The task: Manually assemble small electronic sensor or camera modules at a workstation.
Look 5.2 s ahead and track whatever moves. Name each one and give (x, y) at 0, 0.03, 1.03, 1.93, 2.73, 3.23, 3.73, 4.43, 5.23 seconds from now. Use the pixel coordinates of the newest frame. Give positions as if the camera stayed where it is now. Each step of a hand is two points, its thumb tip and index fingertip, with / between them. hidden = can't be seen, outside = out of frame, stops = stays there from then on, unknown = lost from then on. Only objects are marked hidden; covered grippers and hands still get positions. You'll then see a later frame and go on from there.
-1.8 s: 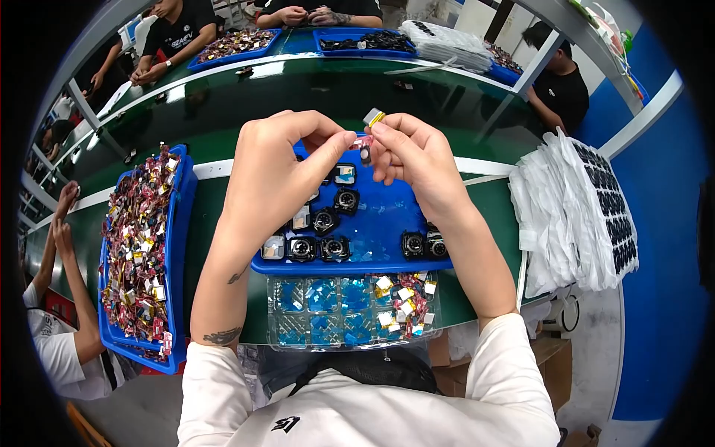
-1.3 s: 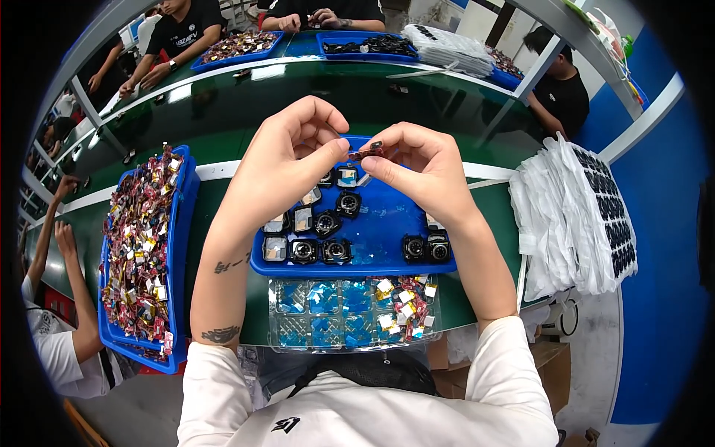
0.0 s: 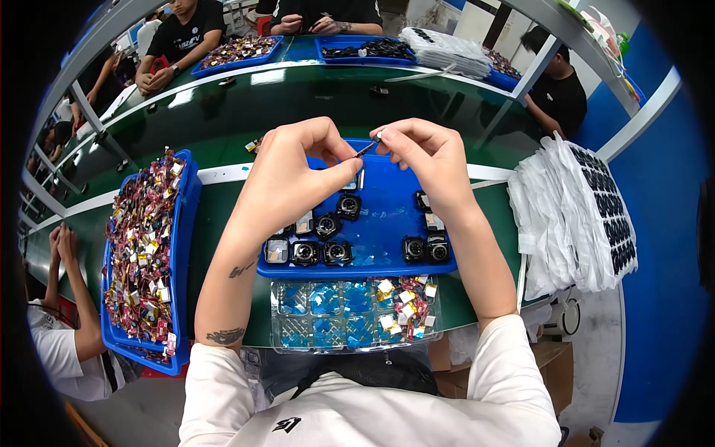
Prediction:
red circuit board with silver battery: (360, 153) (360, 152) (333, 151) (316, 138) (328, 151) (323, 150) (324, 150) (366, 147) (365, 158)
black square module housing: (349, 207) (349, 207) (349, 207) (341, 196) (361, 159) (358, 156) (354, 159) (372, 145) (362, 144)
left hand: (355, 162)/(341, 159) (354, 161)/(341, 159) (357, 150)/(352, 153) (342, 142)/(339, 141) (343, 152)/(336, 151) (342, 146)/(337, 147) (342, 147)/(335, 143) (360, 149)/(356, 150) (357, 148)/(331, 154)
right hand: (382, 141)/(375, 138) (386, 138)/(377, 137) (376, 154)/(374, 151) (354, 200)/(347, 190) (353, 166)/(344, 143) (351, 163)/(345, 140) (355, 156)/(345, 139) (377, 140)/(370, 129) (369, 142)/(364, 132)

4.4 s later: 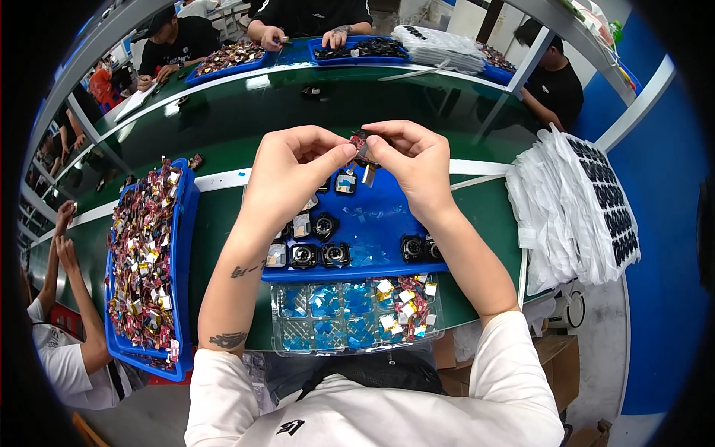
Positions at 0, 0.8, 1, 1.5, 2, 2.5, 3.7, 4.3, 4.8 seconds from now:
red circuit board with silver battery: (359, 148) (358, 159) (359, 159) (443, 143) (212, 155) stops
black square module housing: (364, 145) (355, 145) (357, 145) (442, 139) (212, 153) stops
red circuit board with silver battery: hidden hidden hidden hidden hidden (392, 289) (388, 205) (356, 135) (352, 143)
left hand: (353, 150)/(349, 152) (350, 149)/(324, 156) (349, 147)/(333, 155) (322, 119)/(319, 130) (324, 123)/(323, 127) (327, 118)/(314, 149) (349, 156)/(344, 156) (341, 152)/(343, 135) (332, 146)/(327, 143)
right hand: (369, 141)/(363, 129) (362, 143)/(357, 133) (366, 138)/(360, 132) (448, 131)/(449, 135) (439, 187)/(425, 155) (395, 297)/(399, 281) (394, 213)/(373, 179) (368, 139)/(364, 116) (372, 147)/(367, 109)

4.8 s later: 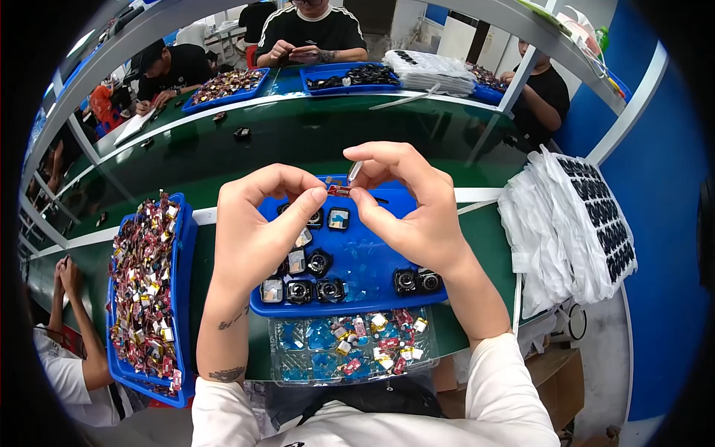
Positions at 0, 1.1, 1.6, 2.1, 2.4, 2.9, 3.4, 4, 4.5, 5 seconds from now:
red circuit board with silver battery: (338, 188) (324, 191) (312, 198) (301, 190) (295, 185) (323, 192) (327, 188) stops
black square module housing: (330, 291) (330, 291) (330, 291) (330, 291) (330, 291) (330, 291) (334, 291) (357, 238) (381, 185) (385, 185)
left hand: (319, 192)/(315, 188) (331, 197)/(327, 188) (335, 198)/(332, 201) (329, 189)/(326, 190) (326, 184)/(325, 183) (345, 193)/(346, 196) stops
right hand: (358, 191)/(351, 155) (358, 185)/(351, 171) (354, 192)/(351, 198) (369, 217)/(356, 210) (357, 238)/(354, 240) (354, 319)/(333, 288) (344, 299)/(334, 288) (343, 223)/(345, 214) (375, 174)/(382, 173) (380, 170)/(385, 170)

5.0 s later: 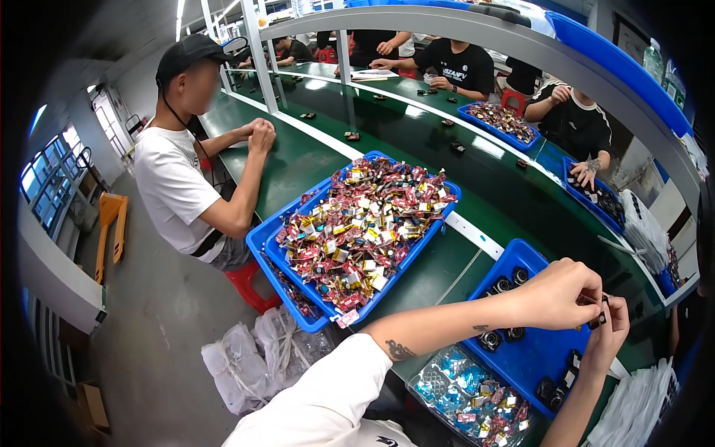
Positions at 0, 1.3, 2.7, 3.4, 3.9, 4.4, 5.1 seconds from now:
red circuit board with silver battery: (588, 298) (587, 301) (587, 301) (587, 296) (587, 296) (595, 305) (606, 320)
right hand: (603, 303)/(604, 305) (598, 305)/(602, 298) (596, 305)/(601, 298) (593, 307)/(599, 298) (593, 306)/(597, 298) (592, 303)/(596, 297) (616, 296)/(616, 289)

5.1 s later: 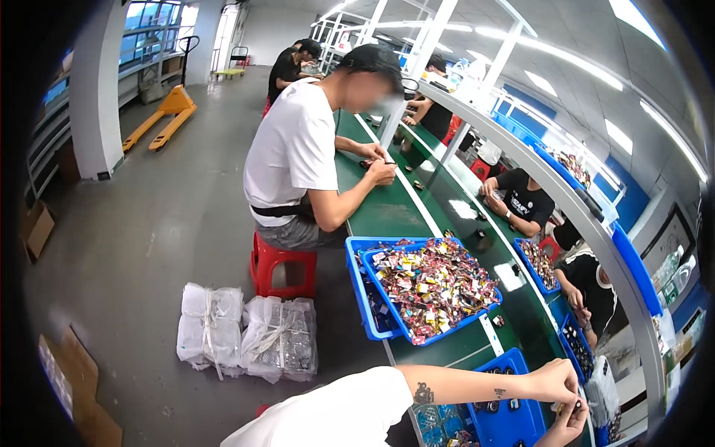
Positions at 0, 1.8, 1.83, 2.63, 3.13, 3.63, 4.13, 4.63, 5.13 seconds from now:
red circuit board with silver battery: (565, 405) hidden hidden (559, 395) (564, 395) (564, 393) (563, 393) (563, 389) (553, 380)
black square module housing: hidden (569, 418) (569, 418) (568, 416) (573, 422) (571, 415) (569, 414) (572, 407) (558, 400)
right hand: (572, 399)/(574, 397) (567, 419)/(571, 414) (567, 419)/(570, 414) (565, 415)/(572, 411) (566, 418)/(572, 414) (567, 412)/(569, 405) (565, 412)/(568, 403) (570, 405)/(567, 398) (562, 401)/(565, 391)

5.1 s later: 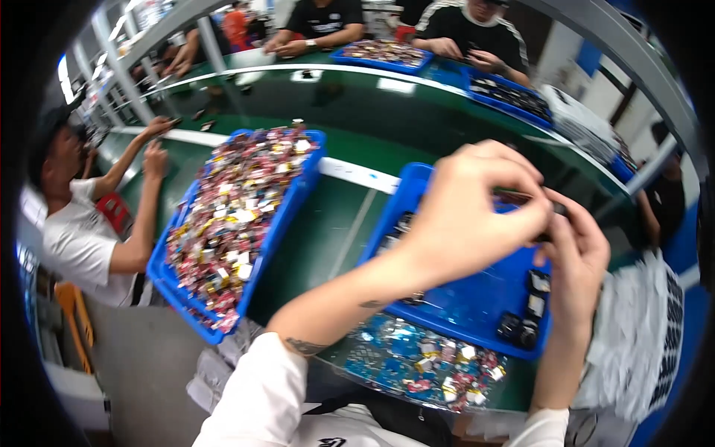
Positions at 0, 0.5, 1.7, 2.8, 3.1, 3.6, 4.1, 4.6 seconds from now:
red circuit board with silver battery: (512, 199) (532, 218) (566, 235) (537, 183) (439, 148) (430, 148) (420, 149) (420, 149)
black square module housing: (552, 218) (564, 230) (578, 226) (538, 177) (434, 145) (426, 146) (416, 148) (416, 148)
left hand: (546, 207)/(544, 201) (539, 222)/(540, 215) (541, 223)/(540, 209) (518, 163)/(514, 160) (433, 142)/(421, 139) (473, 155)/(463, 149) (429, 343)/(426, 336) (451, 344)/(449, 336)
right hand: (561, 218)/(553, 192) (552, 233)/(554, 200) (572, 221)/(577, 207) (587, 222)/(577, 203) (541, 292)/(550, 281) (488, 373)/(491, 355) (479, 361)/(481, 330) (483, 354)/(487, 333)

